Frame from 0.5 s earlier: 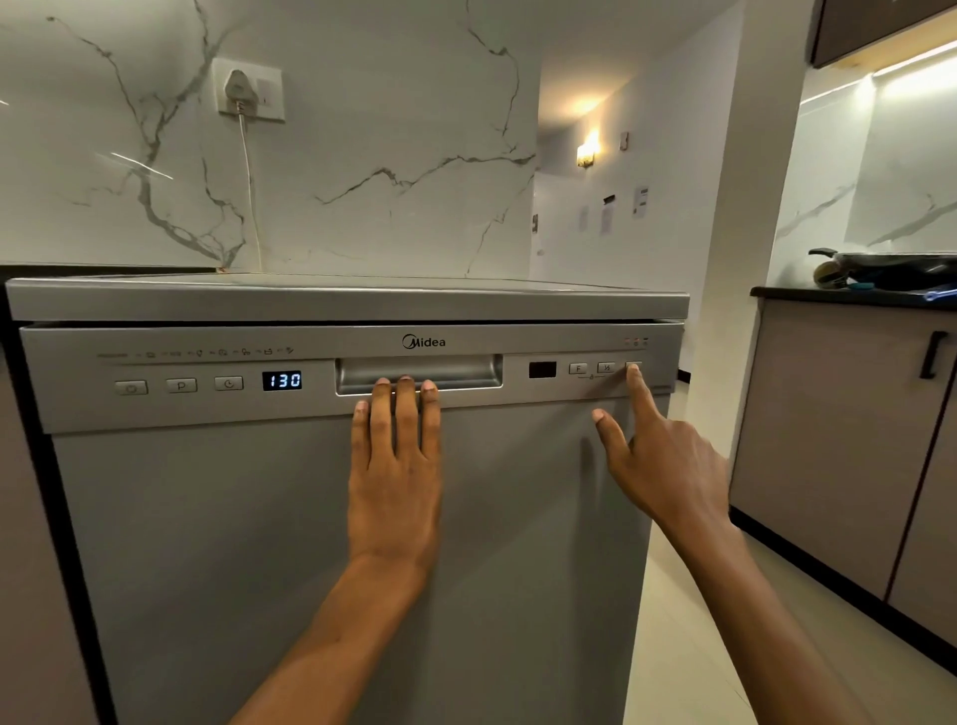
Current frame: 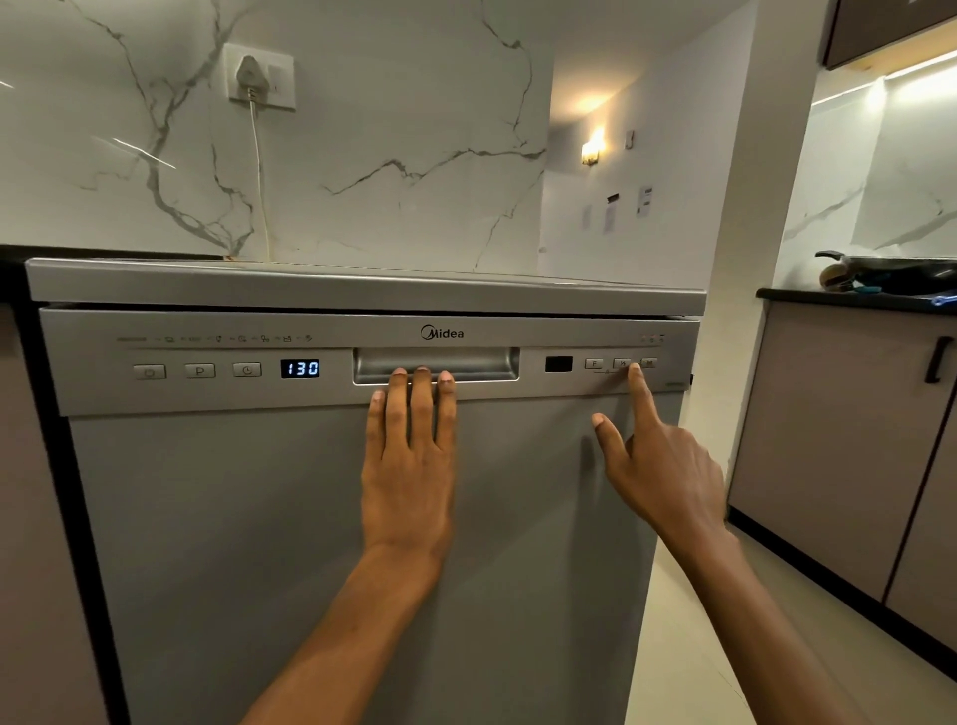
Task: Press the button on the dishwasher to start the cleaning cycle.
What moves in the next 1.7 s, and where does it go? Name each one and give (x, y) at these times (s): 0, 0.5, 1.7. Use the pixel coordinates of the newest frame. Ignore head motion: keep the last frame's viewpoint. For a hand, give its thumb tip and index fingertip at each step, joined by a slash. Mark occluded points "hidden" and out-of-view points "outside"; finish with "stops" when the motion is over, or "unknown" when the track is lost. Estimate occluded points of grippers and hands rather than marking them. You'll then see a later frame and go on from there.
left hand: (433, 480)/(433, 370) (440, 488)/(432, 371) (180, 516)/(92, 406)
right hand: (605, 414)/(648, 359) (549, 443)/(586, 381) (332, 465)/(387, 379)

